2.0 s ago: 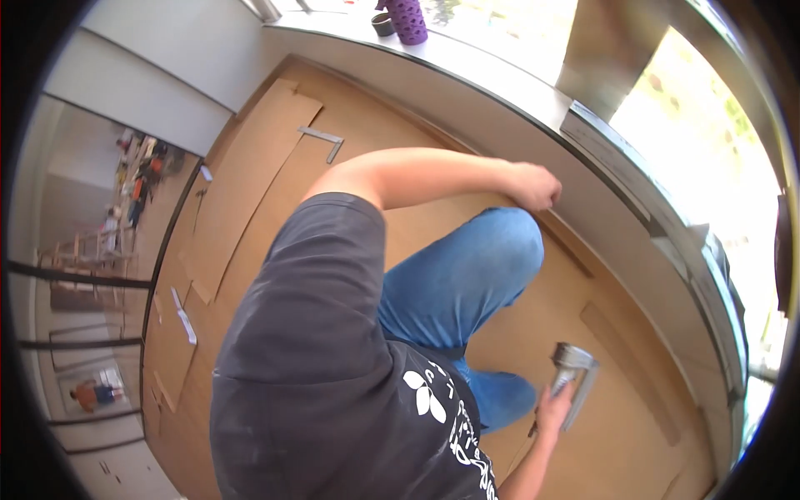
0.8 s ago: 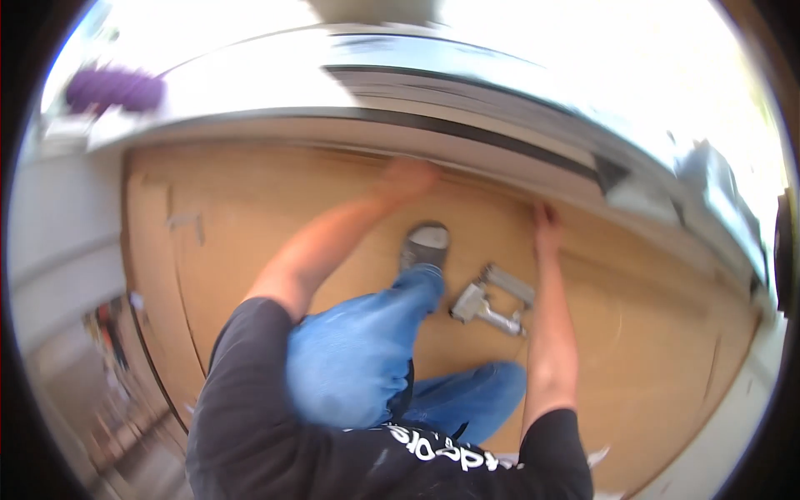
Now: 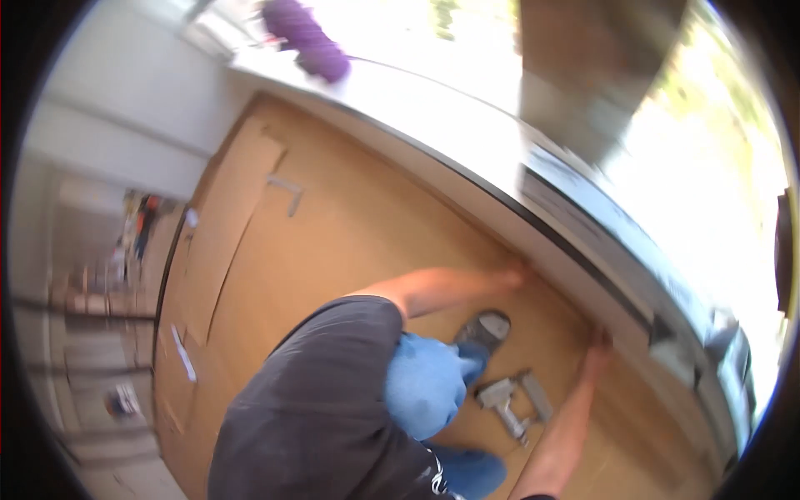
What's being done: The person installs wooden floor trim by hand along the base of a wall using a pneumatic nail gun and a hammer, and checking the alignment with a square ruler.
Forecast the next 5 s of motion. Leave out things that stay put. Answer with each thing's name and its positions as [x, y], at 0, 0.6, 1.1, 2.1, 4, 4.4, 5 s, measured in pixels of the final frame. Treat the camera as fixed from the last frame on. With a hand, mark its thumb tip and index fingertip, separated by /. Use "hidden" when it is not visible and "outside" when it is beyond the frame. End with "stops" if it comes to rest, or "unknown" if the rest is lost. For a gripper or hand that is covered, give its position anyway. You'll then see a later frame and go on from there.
silver pneumatic nail gun: [512, 403] [512, 403] [519, 397] [573, 356] [563, 352] [561, 351] [550, 418]
long wooden trim strip: [456, 210] [456, 207] [456, 210] [446, 208] [441, 206] [439, 203] [432, 193]
left hand: [540, 277]/[539, 274] [570, 299]/[560, 307] [571, 293]/[561, 305] [572, 292]/[568, 300] [575, 302]/[555, 306] [578, 304]/[553, 304] [547, 296]/[539, 298]
right hand: [603, 327]/[604, 325] [594, 315]/[596, 321] [503, 407]/[518, 390] [564, 368]/[574, 348] [566, 358]/[561, 350] [563, 355]/[557, 349] [561, 432]/[561, 421]

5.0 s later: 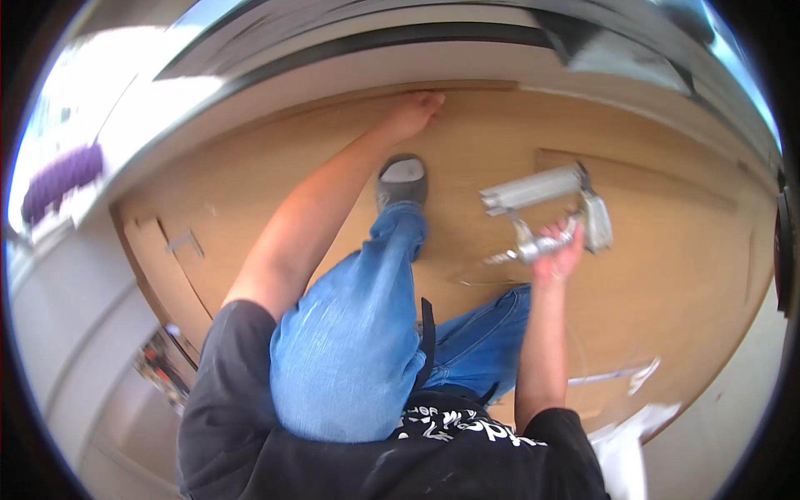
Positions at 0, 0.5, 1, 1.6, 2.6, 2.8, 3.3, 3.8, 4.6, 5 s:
silver pneumatic nail gun: [556, 219] [454, 224] [290, 162] [302, 165] [287, 200] [308, 205] [307, 204] [301, 184] stops
long wooden trim strip: [288, 114] [288, 114] [250, 124] [243, 137] [218, 152] [218, 152] [218, 152] [229, 146] [242, 146] [246, 143]
left hand: [444, 99]/[442, 107] [289, 133]/[300, 133] [255, 123]/[277, 126] [266, 123]/[285, 128] [245, 171]/[258, 170] [247, 251]/[255, 250] [241, 166]/[246, 160] [271, 165]/[271, 146] stops
right hand: [580, 224]/[571, 212] [444, 249]/[452, 209] [302, 190]/[289, 159] [309, 191]/[308, 167] [286, 220]/[291, 205] [298, 216]/[311, 208] [310, 209]/[308, 191] [299, 193]/[298, 176] stops

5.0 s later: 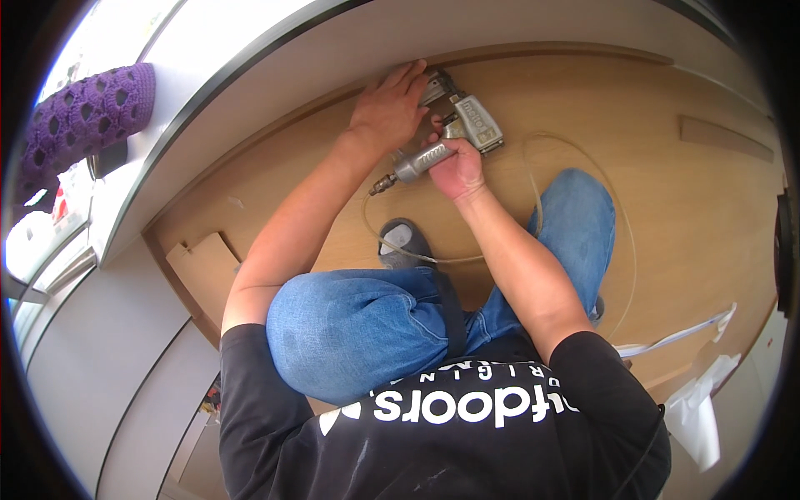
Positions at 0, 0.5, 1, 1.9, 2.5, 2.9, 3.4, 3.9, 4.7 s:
silver pneumatic nail gun: [448, 132] [447, 132] [447, 130] [456, 130] [491, 123] [488, 190] [383, 385] [354, 256] [294, 162]
metal L-shaped square ruler: [250, 250] [250, 250] [250, 250] [250, 250] [236, 273] [275, 343] [280, 345] [280, 345] hidden
long wooden trim strip: [369, 85] [370, 85] [371, 83] [359, 80] [359, 80] [359, 80] [359, 80] [359, 80] [347, 81]
left hand: [423, 107]/[423, 77] [425, 108]/[425, 77] [420, 105]/[426, 76] [431, 106]/[433, 61] [283, 236]/[261, 233] [322, 331]/[314, 324] [344, 359]/[345, 352] [238, 233]/[244, 225] [263, 123]/[284, 127]
right hand: [446, 139]/[438, 119] [446, 140]/[438, 119] [445, 140]/[439, 119] [461, 136]/[451, 125] [514, 118]/[507, 120] [491, 185]/[500, 195] [403, 415]/[425, 396] [351, 285]/[367, 259] [311, 194]/[292, 156]

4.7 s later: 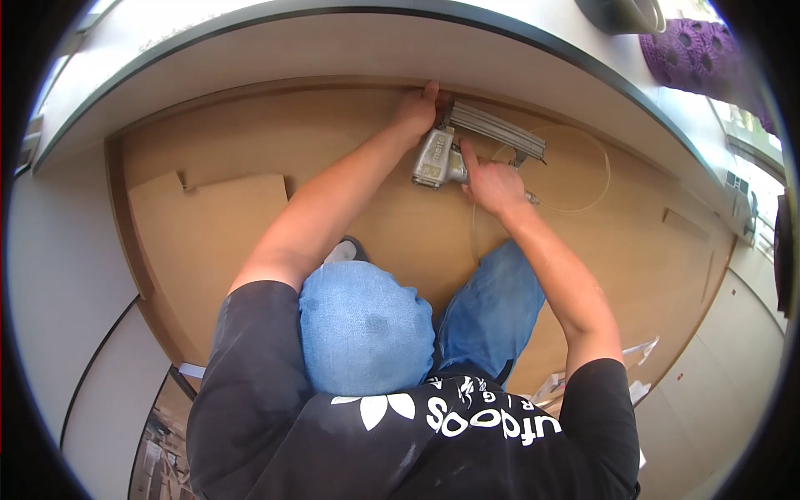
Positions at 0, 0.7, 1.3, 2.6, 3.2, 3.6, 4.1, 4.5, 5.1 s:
silver pneumatic nail gun: [465, 147] [458, 146] [459, 148] [460, 156] [447, 150] [450, 146] [456, 151] [458, 155] [416, 178]
long wooden trim strip: [525, 106] [520, 107] [521, 106] [502, 74] stops
left hand: [434, 84]/[448, 103] [432, 85]/[436, 102] [437, 82]/[449, 98] [335, 78]/[345, 93] [327, 443]/[326, 438] [300, 470]/[296, 460] [374, 362]/[368, 359] [360, 419]/[358, 418] [128, 272]/[131, 263]
right hand: [468, 189]/[467, 141] [462, 184]/[463, 146] [464, 184]/[462, 136] [461, 193]/[459, 148] [440, 175]/[442, 129] [442, 169]/[442, 124] [453, 176]/[455, 130] [464, 183]/[460, 137] [186, 241]/[164, 222]

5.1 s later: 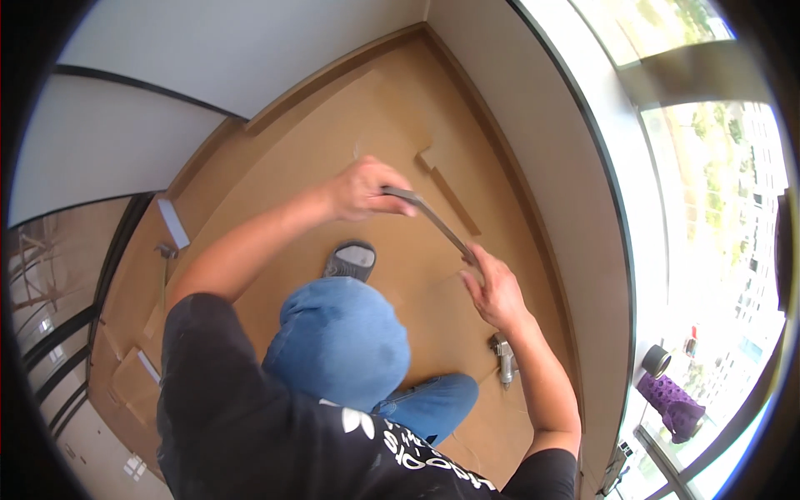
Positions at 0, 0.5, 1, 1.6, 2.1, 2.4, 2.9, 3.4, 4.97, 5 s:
silver pneumatic nail gun: [504, 359] [504, 359] [504, 359] [504, 359] [504, 359] [504, 359] [519, 346] [501, 325] [502, 259] [501, 258]
metal L-shaped square ruler: [435, 221] [509, 137] [482, 37] [505, 77] [534, 186] [410, 292] [396, 286] stops
long wooden trim strip: [561, 294] [507, 179] [477, 108] [498, 137] [535, 215] [571, 290] [570, 300] [557, 268] [554, 307] [553, 306]
left hand: [409, 216]/[404, 205] [448, 58]/[446, 68] [457, 59]/[453, 66] [460, 62]/[466, 74] [462, 88]/[460, 88] [494, 124]/[486, 130] [500, 146]/[495, 158] [529, 185]/[520, 198] [524, 207]/[515, 211] [524, 207]/[514, 211]
right hand: [463, 276]/[468, 248] [514, 195]/[521, 183] [487, 86]/[493, 76] [507, 131]/[514, 128] [534, 240]/[539, 235] [446, 331]/[451, 316] [497, 367]/[516, 361] [483, 344]/[492, 339] [483, 278]/[505, 254] [483, 278]/[505, 254]

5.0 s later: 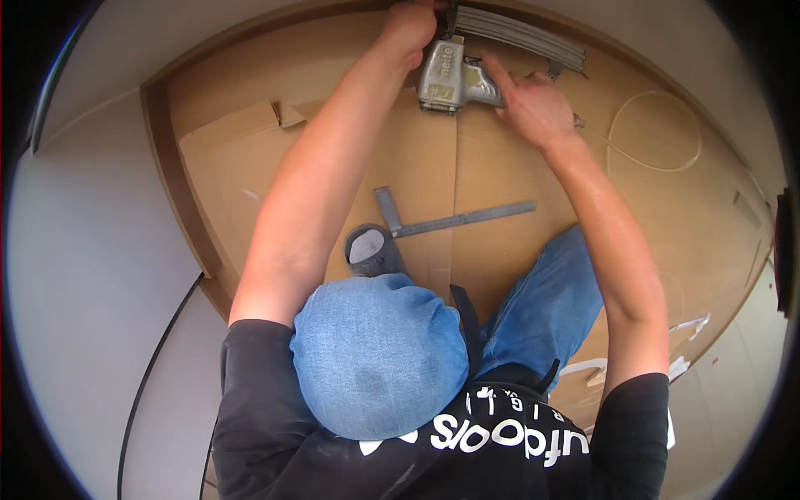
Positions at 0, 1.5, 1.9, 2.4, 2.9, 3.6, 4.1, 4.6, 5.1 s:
silver pneumatic nail gun: [481, 69] [243, 88] [246, 90] [288, 159] [367, 180] [221, 235] [216, 173] [214, 167] [214, 165]
long wooden trim strip: [619, 52] [465, 19] stops
left hand: outside/[432, 8] [227, 36]/[253, 36] [231, 36]/[257, 37] [223, 45]/[245, 43] [232, 181]/[227, 174] [211, 228]/[221, 210] [191, 192]/[205, 168] [203, 178]/[214, 168] [200, 197]/[195, 192]
right hand: [505, 109]/[486, 56] [298, 109]/[269, 70] [296, 97]/[273, 70] [364, 181]/[328, 134] [414, 197]/[393, 158] [260, 222]/[264, 205] [254, 148]/[226, 156] [243, 140]/[225, 150] [240, 138]/[230, 145]

